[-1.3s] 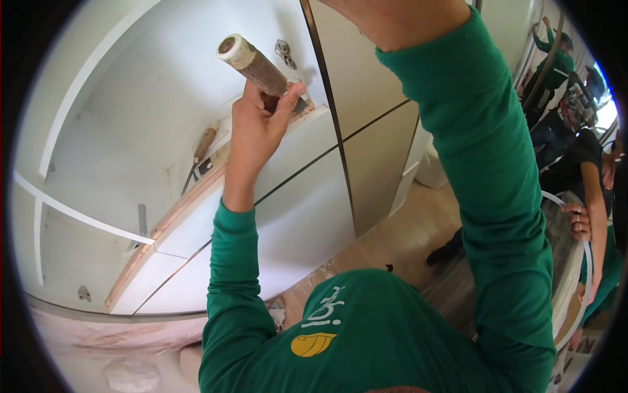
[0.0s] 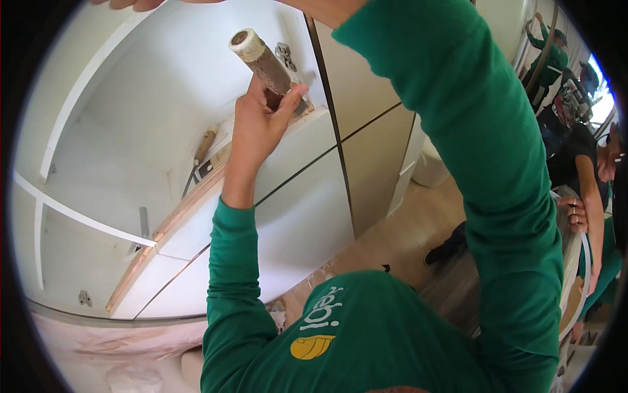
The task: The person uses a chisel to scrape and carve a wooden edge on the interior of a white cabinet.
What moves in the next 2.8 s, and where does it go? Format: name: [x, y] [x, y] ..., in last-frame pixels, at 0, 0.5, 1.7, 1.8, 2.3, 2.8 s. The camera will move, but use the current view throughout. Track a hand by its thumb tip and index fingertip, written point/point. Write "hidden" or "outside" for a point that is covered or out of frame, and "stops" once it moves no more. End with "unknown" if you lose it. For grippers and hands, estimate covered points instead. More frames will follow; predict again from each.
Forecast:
wood chisel with brown handle and white cap: [272, 73] [246, 88] [251, 79] [267, 69] [244, 91] [224, 117]
left hand: [293, 94]/[277, 88] [276, 72]/[263, 74] [277, 50]/[272, 70] [289, 46]/[282, 64] [258, 51]/[253, 78] [202, 78]/[213, 106]
right hand: [130, 27]/[140, 33] [136, 52]/[143, 54] [142, 2]/outside outside outside outside

